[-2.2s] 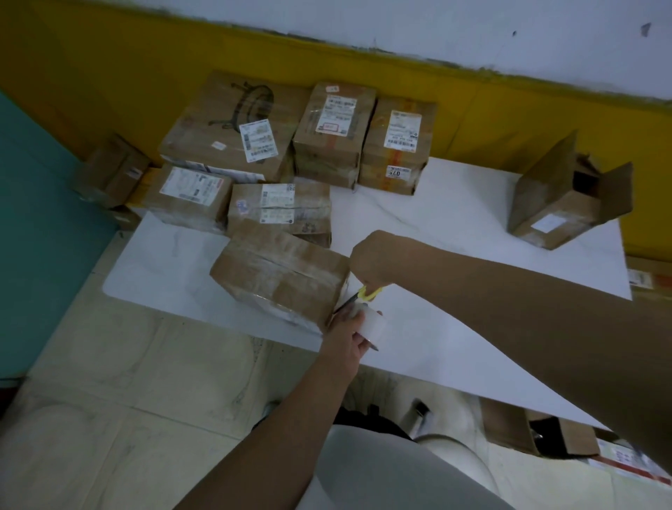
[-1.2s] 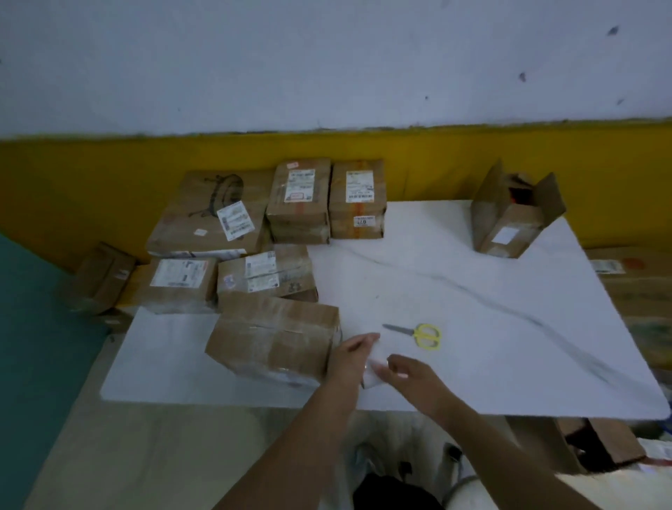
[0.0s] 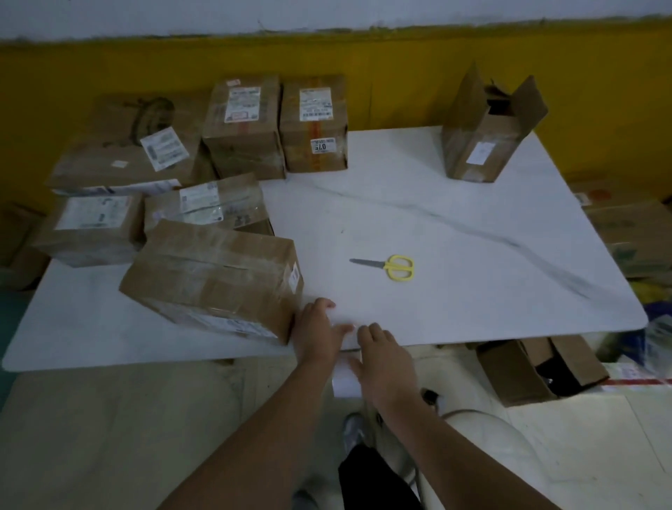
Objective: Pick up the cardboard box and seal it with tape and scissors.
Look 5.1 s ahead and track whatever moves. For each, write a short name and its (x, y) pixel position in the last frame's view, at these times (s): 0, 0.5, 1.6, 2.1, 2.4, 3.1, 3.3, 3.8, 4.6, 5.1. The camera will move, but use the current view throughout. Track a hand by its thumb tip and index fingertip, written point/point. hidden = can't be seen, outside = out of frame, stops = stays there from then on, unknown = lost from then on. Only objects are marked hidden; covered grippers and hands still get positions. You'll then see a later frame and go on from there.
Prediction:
taped cardboard box with shipping label: (214, 280) (214, 280) (220, 282) (310, 216) (340, 155) (361, 187) (362, 190) (350, 177) stops
roll of clear packing tape: (346, 380) (348, 371) (348, 371) (348, 371) (348, 371) (348, 371) (348, 371) (348, 371) (340, 364) (373, 212)
left hand: (352, 323)/(334, 305) (302, 338)/(306, 337) (165, 245)/(147, 267) (229, 167)/(237, 180) (261, 96)/(245, 112) (336, 115)/(317, 141) (337, 124)/(322, 150) (301, 182)/(279, 188) (306, 314)/(305, 328) (374, 170)/(372, 179)
right hand: (348, 356)/(358, 341) (336, 337)/(340, 316) (249, 249)/(287, 292) (372, 153)/(380, 174) (398, 104)/(435, 133) (387, 163)/(409, 132) (390, 166)/(400, 145) (397, 181)/(413, 180) (355, 332)/(355, 343) (385, 176)/(374, 177)

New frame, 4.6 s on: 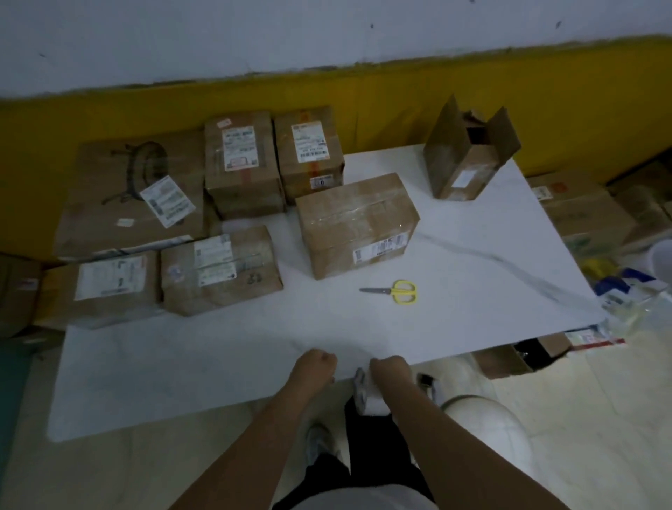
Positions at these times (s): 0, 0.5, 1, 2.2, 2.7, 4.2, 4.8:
taped cardboard box with shipping label: (356, 224) (356, 224) (351, 220) (350, 238) (356, 242) (369, 234) (365, 240)
roll of clear packing tape: (370, 392) (394, 275) (401, 196) (390, 179) (407, 228) (428, 184) (420, 207)
left hand: (334, 352)/(335, 365) (388, 232)/(386, 237) (387, 170)/(384, 173) (380, 180)/(377, 191) (385, 180)/(370, 205) (408, 179)/(407, 172) (410, 190)/(391, 176)
right hand: (378, 362)/(377, 369) (401, 241)/(390, 239) (397, 191)/(395, 189) (392, 166)/(386, 182) (406, 214)/(407, 225) (434, 177)/(424, 196) (427, 203)/(414, 212)

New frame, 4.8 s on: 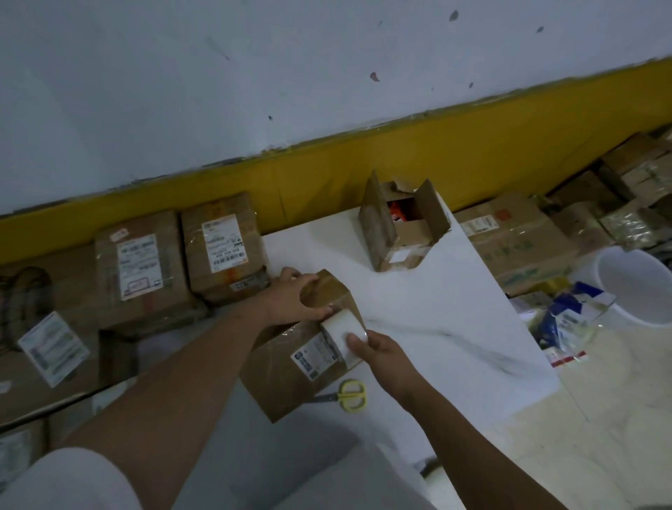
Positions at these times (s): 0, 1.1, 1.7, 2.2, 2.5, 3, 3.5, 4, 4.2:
taped cardboard box with shipping label: (299, 349) (306, 321) (313, 318) (322, 335) (321, 319) (331, 313) (330, 327) (311, 323) (319, 315)
roll of clear packing tape: (344, 335) (344, 312) (359, 362) (358, 298) (347, 282) (370, 346) (377, 335) (336, 281) (362, 316)
left hand: (333, 309)/(316, 275) (315, 291)/(311, 270) (356, 336)/(331, 280) (341, 281)/(335, 275) (324, 269)/(327, 280) (329, 266)/(320, 250) (370, 294)/(343, 253) (319, 272)/(315, 270) (323, 260)/(321, 268)
right hand: (350, 332)/(340, 338) (341, 295)/(352, 320) (357, 338)/(361, 364) (365, 295)/(359, 298) (352, 283)/(356, 301) (378, 321)/(384, 346) (383, 324)/(374, 331) (337, 274)/(344, 297) (361, 291)/(371, 316)

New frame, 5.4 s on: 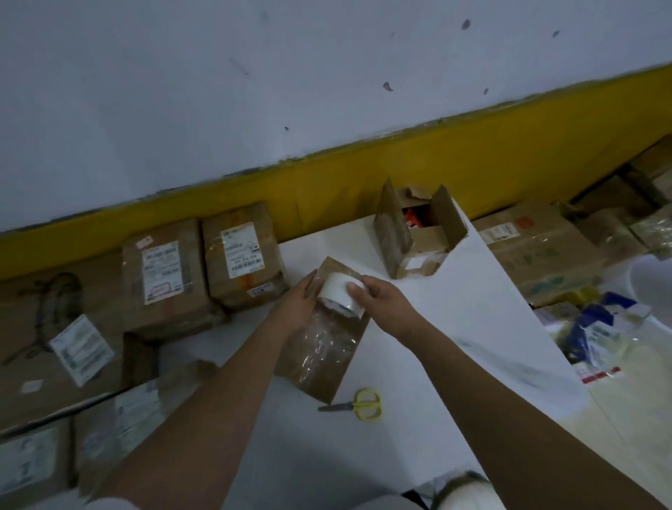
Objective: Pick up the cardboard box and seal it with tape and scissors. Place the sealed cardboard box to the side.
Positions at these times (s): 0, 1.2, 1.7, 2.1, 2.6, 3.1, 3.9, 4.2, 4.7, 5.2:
taped cardboard box with shipping label: (323, 336) (302, 308) (302, 308) (302, 308) (302, 308) (302, 308) (296, 320) (273, 367) (259, 360) (259, 360)
yellow-handled scissors: (354, 405) (358, 407) (352, 293) (314, 297) (370, 332) (384, 355) (390, 369) stops
roll of clear packing tape: (342, 294) (346, 358) (348, 350) (345, 354) (347, 363) (326, 402) (288, 428) (243, 439) (285, 374) (369, 339)
left hand: (321, 277)/(319, 268) (325, 346)/(316, 352) (339, 330)/(328, 332) (338, 340)/(340, 333) (344, 342)/(333, 335) (331, 371)/(329, 375) (288, 397)/(291, 401) (240, 399)/(246, 399) (271, 339)/(276, 334) (357, 283)/(364, 274)
right hand: (348, 282)/(341, 289) (374, 413)/(372, 402) (358, 304)/(359, 303) (320, 304)/(334, 307) (369, 344)/(380, 336) (401, 350)/(399, 348) (320, 333)/(306, 275) (295, 356)/(312, 350) (281, 362)/(294, 354) (365, 311)/(374, 341)

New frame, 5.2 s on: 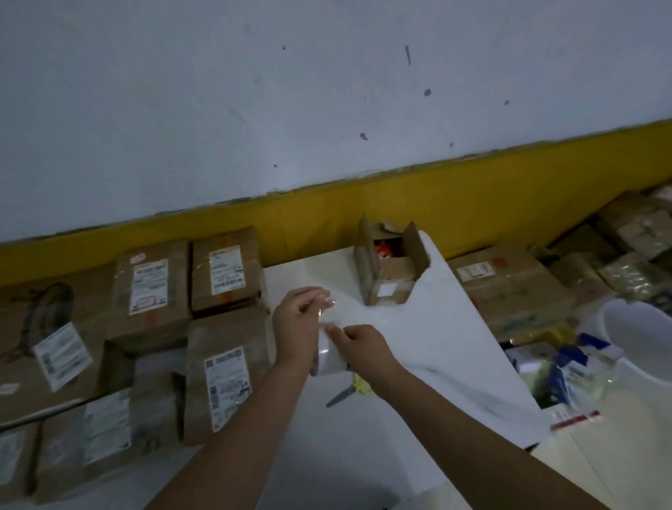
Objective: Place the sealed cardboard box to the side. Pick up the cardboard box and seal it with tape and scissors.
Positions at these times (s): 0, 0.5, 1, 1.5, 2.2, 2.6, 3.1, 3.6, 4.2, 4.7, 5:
roll of clear packing tape: (329, 350) (338, 301) (302, 328) (282, 371) (275, 395) (297, 394) (337, 387) (352, 362) (362, 364) (362, 371) (363, 372)
small cardboard box with red contents: (390, 263) (389, 258) (327, 311) (338, 329) (344, 327) (315, 329) (310, 322) (318, 321) stops
left hand: (321, 298)/(328, 291) (328, 267)/(330, 260) (289, 279)/(297, 273) (269, 317)/(275, 314) (267, 342)/(272, 340) (288, 334)/(295, 333) (325, 330)/(333, 330) (343, 309)/(348, 309) (342, 327)/(342, 323) (349, 331)/(340, 323) (342, 341)/(347, 327)
right hand: (327, 324)/(334, 353) (370, 255)/(385, 257) (362, 319)/(366, 322) (363, 290)/(350, 285) (324, 329)/(325, 330) (358, 378)/(348, 347) (356, 346)/(343, 315) (360, 338)/(361, 342) (369, 348)/(374, 361) (369, 355)/(375, 368) (372, 359)/(378, 370)

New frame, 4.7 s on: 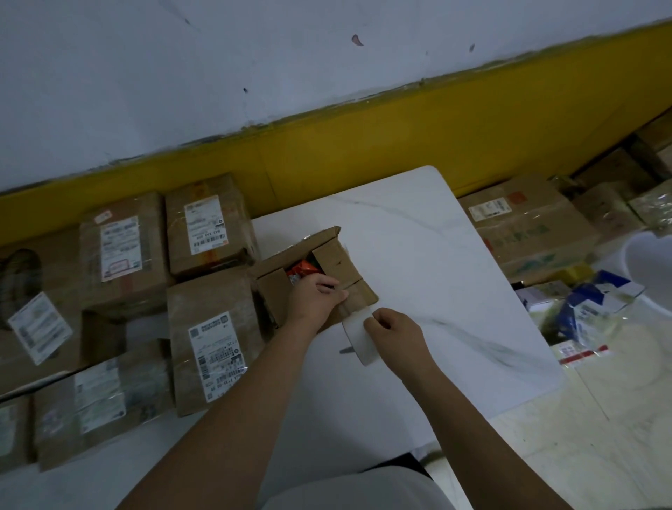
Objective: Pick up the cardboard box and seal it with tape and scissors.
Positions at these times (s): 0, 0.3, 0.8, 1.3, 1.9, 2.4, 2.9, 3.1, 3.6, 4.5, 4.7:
yellow-handled scissors: (350, 350) (350, 350) (350, 350) (350, 350) (350, 350) (350, 350) (350, 350) (350, 350) (350, 350) (358, 341) (342, 323)
roll of clear packing tape: (362, 336) (364, 337) (372, 349) (357, 323) (358, 300) (351, 296) (365, 346) (359, 340) (350, 330) (322, 327) (320, 328)
small cardboard box with red contents: (311, 284) (311, 285) (320, 294) (309, 275) (314, 268) (308, 267) (326, 282) (324, 284) (319, 280) (323, 266) (323, 266)
left hand: (348, 290)/(337, 281) (340, 302)/(345, 286) (354, 326)/(353, 296) (337, 295)/(354, 268) (339, 279)/(338, 280) (357, 263)/(353, 280) (357, 284)/(347, 301) (359, 271)/(341, 287) (349, 305)/(348, 271) (329, 314)/(318, 297) (329, 316)/(319, 298)
right hand: (370, 318)/(377, 334) (374, 322)/(381, 335) (376, 332)/(376, 348) (357, 313)/(348, 311) (363, 289)/(369, 310) (357, 291)/(347, 304) (361, 309)/(369, 339) (362, 311)/(363, 343) (370, 320)/(369, 326) (365, 358)/(377, 352) (349, 329)/(363, 328)

